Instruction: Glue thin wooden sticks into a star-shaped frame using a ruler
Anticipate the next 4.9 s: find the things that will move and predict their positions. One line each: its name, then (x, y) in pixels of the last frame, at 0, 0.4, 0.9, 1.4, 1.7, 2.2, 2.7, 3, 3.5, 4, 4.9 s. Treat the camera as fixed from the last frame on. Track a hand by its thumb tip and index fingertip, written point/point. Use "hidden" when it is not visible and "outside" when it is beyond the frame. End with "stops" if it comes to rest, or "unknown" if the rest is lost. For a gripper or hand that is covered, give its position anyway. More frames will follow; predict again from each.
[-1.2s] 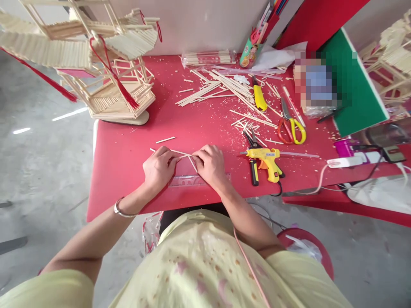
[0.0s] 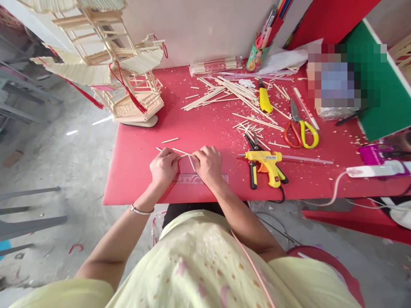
clear plastic ruler: (198, 179) (198, 179) (198, 179) (194, 181) (190, 182) stops
left hand: (176, 157)/(180, 158) (179, 157)/(180, 157) (168, 163)/(172, 158) (158, 157)/(164, 155) (165, 154)/(171, 152) (168, 157)/(173, 158) (170, 158)/(174, 159) stops
right hand: (194, 156)/(194, 157) (194, 156)/(193, 157) (202, 159)/(199, 156) (203, 188)/(202, 183) (198, 188)/(198, 183) (198, 171)/(197, 171) (197, 171)/(196, 171) (197, 171)/(197, 171) (196, 171)/(196, 171) (196, 171)/(196, 169) (196, 171)/(196, 168)

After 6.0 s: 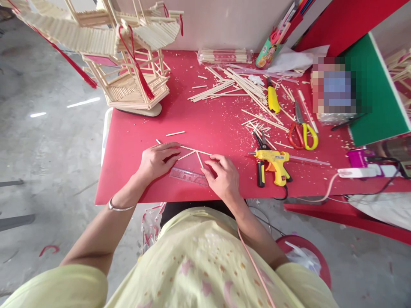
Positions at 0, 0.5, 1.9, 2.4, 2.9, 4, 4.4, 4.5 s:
clear plastic ruler: (196, 179) (196, 179) (196, 179) (197, 179) (197, 180) (211, 181) (213, 180) (213, 177)
right hand: (204, 168)/(204, 164) (204, 168)/(204, 164) (205, 168)/(205, 164) (204, 180)/(206, 171) (207, 187)/(205, 181) (233, 177)/(218, 171) (227, 176)/(217, 169) (227, 175)/(217, 168)

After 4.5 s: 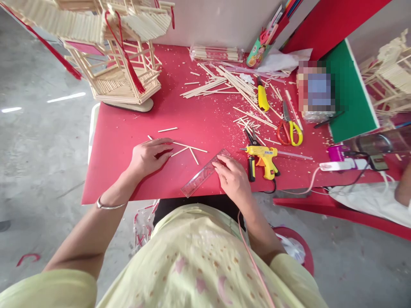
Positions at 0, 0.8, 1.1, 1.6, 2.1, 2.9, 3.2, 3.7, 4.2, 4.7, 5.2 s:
clear plastic ruler: (206, 173) (219, 155) (221, 145) (220, 146) (220, 146) (220, 146) (220, 146) (221, 156) (217, 161) (203, 175) (203, 174)
right hand: (219, 170)/(210, 163) (204, 177)/(203, 167) (211, 168)/(208, 161) (209, 169)/(208, 161) (209, 170)/(207, 161) (209, 171)/(206, 162) (209, 171)/(206, 161) (205, 177)/(204, 166) (209, 180)/(208, 169) (195, 191)/(196, 176) (190, 184)/(188, 179)

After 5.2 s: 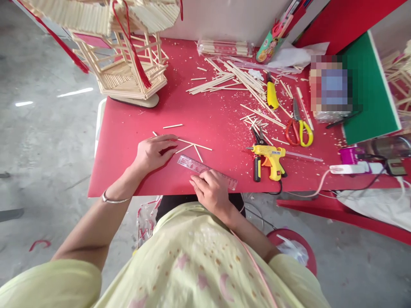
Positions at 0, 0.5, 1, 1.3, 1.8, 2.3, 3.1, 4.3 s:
clear plastic ruler: (207, 172) (200, 171) (201, 169) (200, 169) (199, 168) (198, 168) stops
right hand: (194, 181)/(192, 177) (212, 178)/(207, 174) (210, 177)/(206, 173) (208, 173)/(207, 166) (203, 163)/(203, 162) (202, 164)/(201, 164) (201, 165)/(199, 164) (192, 175)/(198, 162)

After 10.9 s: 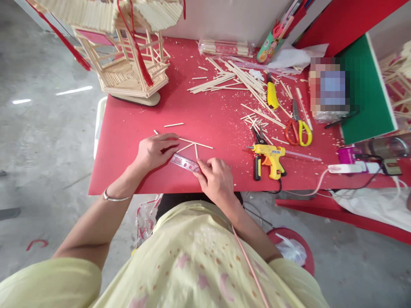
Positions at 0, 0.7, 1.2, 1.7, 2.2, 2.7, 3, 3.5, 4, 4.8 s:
right hand: (196, 172)/(197, 160) (196, 172)/(197, 160) (196, 172)/(197, 160) (196, 172)/(197, 160) (197, 172)/(198, 160) (199, 173)/(197, 160) (200, 174)/(198, 160) (202, 174)/(202, 159) (200, 174)/(199, 161) (212, 169)/(211, 157)

